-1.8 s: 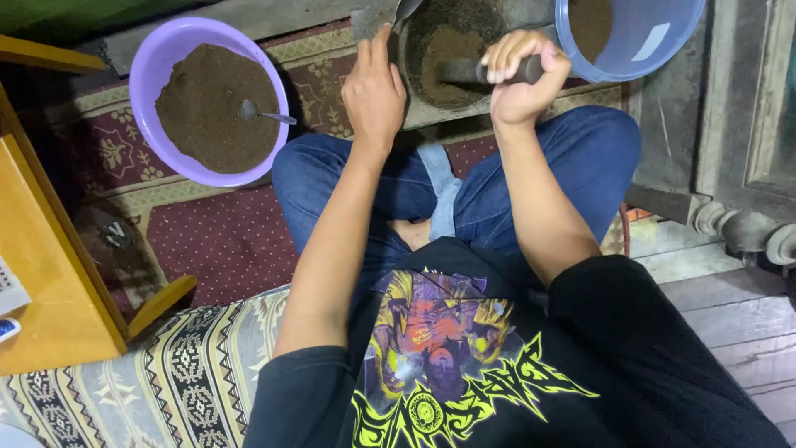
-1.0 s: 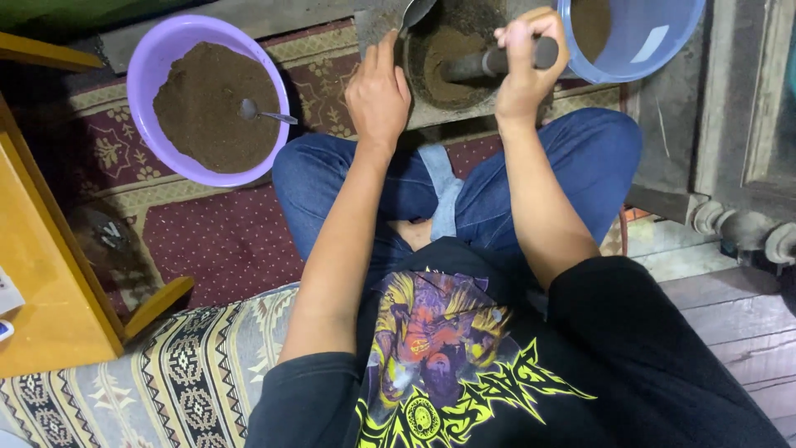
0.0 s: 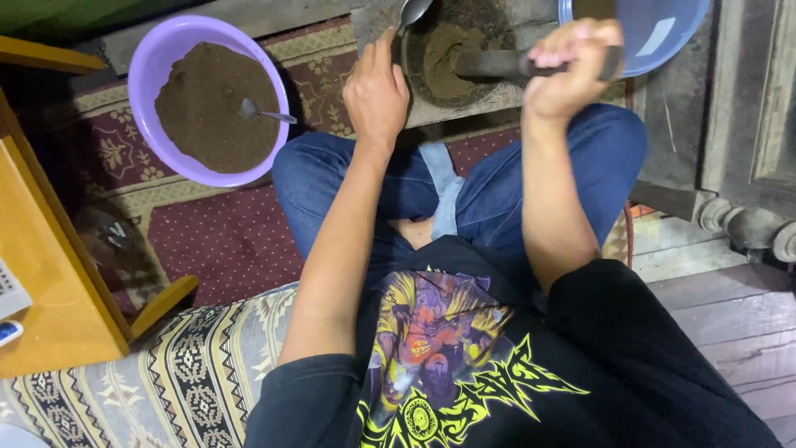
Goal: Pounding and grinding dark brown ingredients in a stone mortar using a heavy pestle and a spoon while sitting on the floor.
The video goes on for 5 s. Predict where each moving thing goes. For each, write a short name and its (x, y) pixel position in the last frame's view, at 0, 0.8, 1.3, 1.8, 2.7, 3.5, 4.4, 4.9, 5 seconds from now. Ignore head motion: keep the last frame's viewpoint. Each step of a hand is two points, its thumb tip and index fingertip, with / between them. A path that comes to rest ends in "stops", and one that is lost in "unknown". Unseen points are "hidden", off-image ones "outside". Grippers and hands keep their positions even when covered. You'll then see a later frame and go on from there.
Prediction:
dark heavy pestle: (527, 65) (537, 76) (510, 42) (576, 51) (522, 87) (563, 91) (599, 78) stops
metal spoon: (407, 19) (411, 23) outside outside (405, 21) hidden hidden hidden (439, 55)
left hand: (387, 67)/(387, 28) (389, 68)/(388, 32) (399, 41)/(397, 7) (404, 39)/(400, 8) (386, 67)/(384, 29) (445, 23)/(423, 32) (414, 60)/(408, 63) (422, 60)/(413, 66) (417, 68)/(410, 68)
right hand: (586, 35)/(585, 43) (586, 54)/(594, 52) (539, 3)/(539, 27) (668, 4)/(650, 40) (576, 65)/(577, 65) (656, 87)/(650, 101) (689, 76)/(673, 92) (690, 73)/(675, 92) (696, 77)/(676, 95)

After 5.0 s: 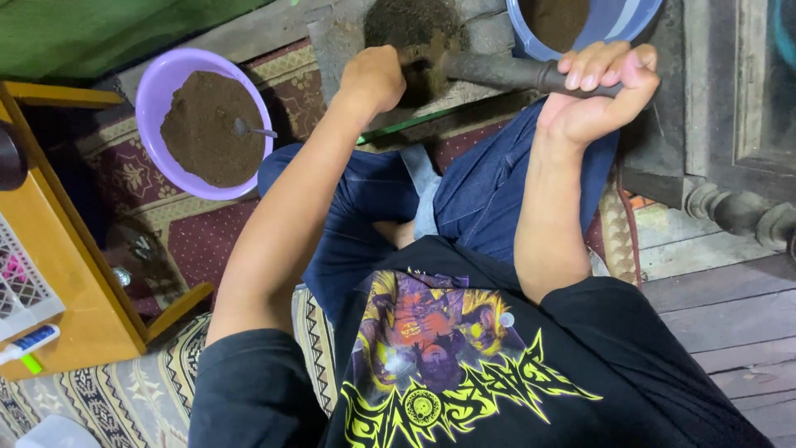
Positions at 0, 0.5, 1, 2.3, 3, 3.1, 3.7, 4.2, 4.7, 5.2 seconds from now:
dark heavy pestle: (537, 75) (532, 68) (536, 65) (532, 65) (532, 66) (534, 66) (559, 80) (440, 75) (512, 65) (478, 61)
metal spoon: (410, 61) (419, 61) (426, 71) (419, 60) (423, 57) (424, 69) (381, 49) (367, 52) stops
left hand: (390, 77)/(385, 77) (419, 119)/(406, 72) (420, 127)/(411, 81) (405, 111)/(403, 65) (408, 110)/(407, 63) (408, 112)/(409, 73) (362, 95)/(367, 57) (359, 93)/(353, 58) stops
right hand: (638, 62)/(621, 82) (660, 58)/(628, 76) (657, 52)/(626, 72) (647, 55)/(620, 77) (645, 56)/(621, 75) (650, 55)/(623, 75) (719, 87)/(638, 86) (524, 41)/(484, 58) (676, 63)/(598, 83) (587, 31)/(530, 52)

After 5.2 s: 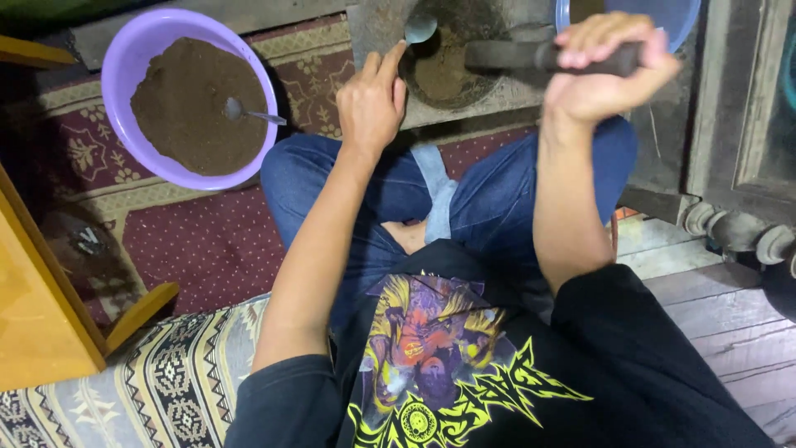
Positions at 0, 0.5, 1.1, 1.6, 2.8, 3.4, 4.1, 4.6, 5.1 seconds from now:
dark heavy pestle: (547, 56) (497, 28) (449, 26) (396, 2) (383, 132) (389, 133) (390, 131) (378, 121) (374, 114)
metal spoon: (414, 35) (433, 58) (442, 57) (449, 55) (472, 49) outside (477, 55) (471, 14) (458, 33)
left hand: (392, 78)/(397, 41) (402, 39)/(389, 22) outside outside (391, 180)/(382, 159) (404, 180)/(391, 162) (406, 179)/(392, 163) (368, 167)/(358, 142) (345, 155)/(345, 136)
right hand: (664, 39)/(607, 52) outside (470, 106)/(467, 95) (406, 92)/(408, 87) (503, 54)/(493, 50) outside (498, 55)/(490, 55) (503, 37)/(497, 27) (489, 83)/(478, 45)

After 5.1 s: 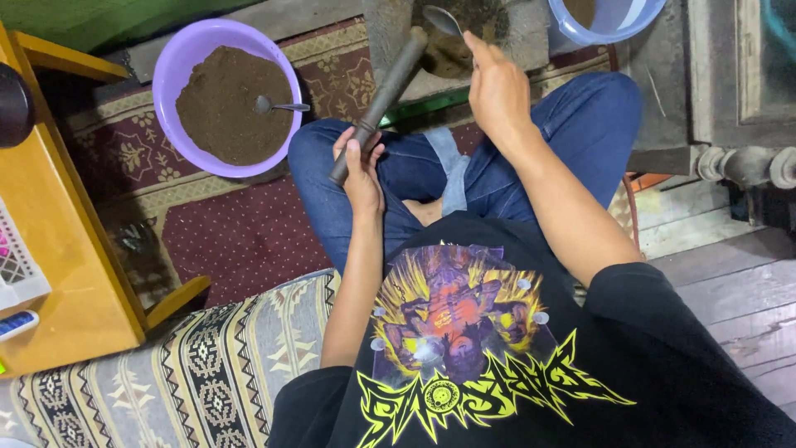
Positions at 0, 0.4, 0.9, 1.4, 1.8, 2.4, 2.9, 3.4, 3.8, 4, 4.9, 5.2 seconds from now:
dark heavy pestle: (379, 106) (386, 110) (390, 111) (385, 109) (385, 110) (388, 108) (389, 110) (388, 112) (387, 110) (388, 112) (405, 107) (406, 110)
metal spoon: (453, 27) (463, 46) (463, 33) (470, 20) (474, 11) (467, 21) (469, 29) (466, 19) (464, 11) (468, 26) (460, 42) (462, 32)
left hand: (353, 144)/(353, 129) (364, 148)/(355, 136) (374, 154)/(359, 137) (373, 156)/(357, 136) (371, 156)/(356, 137) (373, 156)/(358, 138) (373, 157)/(358, 138) (372, 156)/(358, 139) (380, 157)/(366, 137) (379, 156)/(364, 137) (417, 157)/(402, 139) (418, 159)/(403, 140)
right hand: (484, 69)/(470, 34) (489, 84)/(479, 53) (489, 75)/(478, 41) (496, 9)/(494, 2) (504, 29)/(496, 19) (489, 24)/(495, 26) (495, 30)/(493, 28) unknown

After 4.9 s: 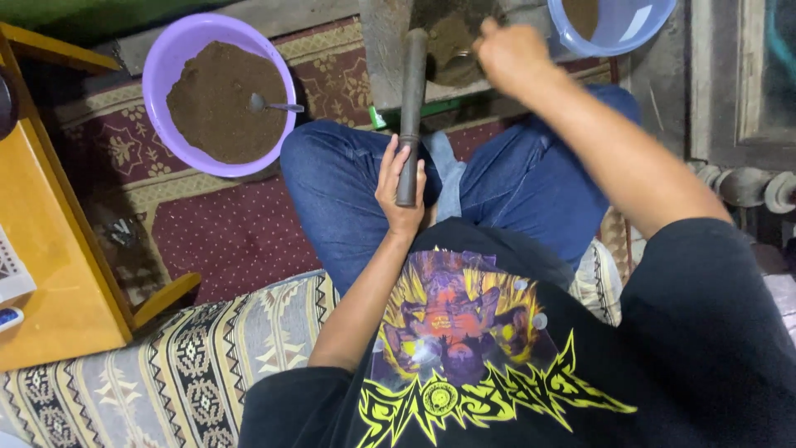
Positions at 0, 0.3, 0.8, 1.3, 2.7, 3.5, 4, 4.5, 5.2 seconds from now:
metal spoon: (466, 52) (468, 42) (471, 26) (466, 70) (465, 33) (455, 35) (459, 43) (478, 59) (503, 22)
right hand: (488, 52)/(487, 50) (487, 29)/(485, 24) (494, 35)/(497, 32) (501, 72)/(483, 59) (492, 42)/(492, 38) (490, 50)/(475, 37) (491, 49)/(474, 40) (510, 60)/(505, 54) (532, 41)/(530, 38)

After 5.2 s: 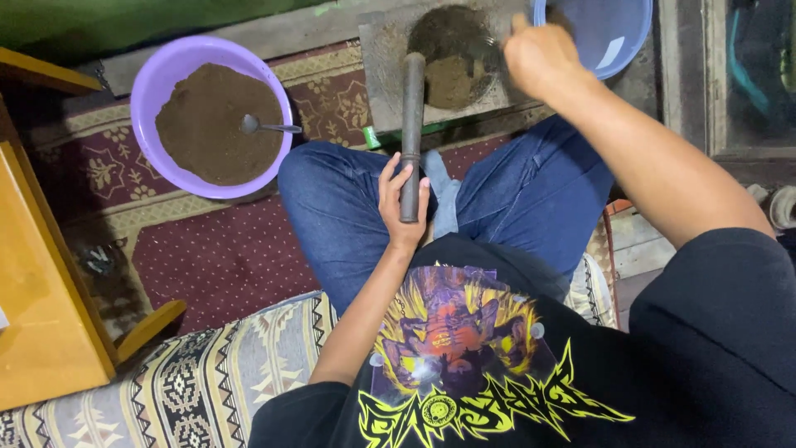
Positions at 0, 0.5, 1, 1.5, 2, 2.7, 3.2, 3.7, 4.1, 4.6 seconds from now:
metal spoon: (493, 44) (465, 73) (458, 85) (471, 73) (458, 55) (464, 41) (461, 93) (455, 80) (465, 65) (472, 75)
right hand: (521, 62)/(518, 59) (495, 72)/(495, 71) (487, 76)/(469, 74) (502, 86)/(491, 77) (486, 56)/(484, 52) (492, 51)/(487, 40) (492, 95)/(482, 85) (481, 80)/(468, 74) (487, 76)/(487, 69) (494, 83)/(487, 73)

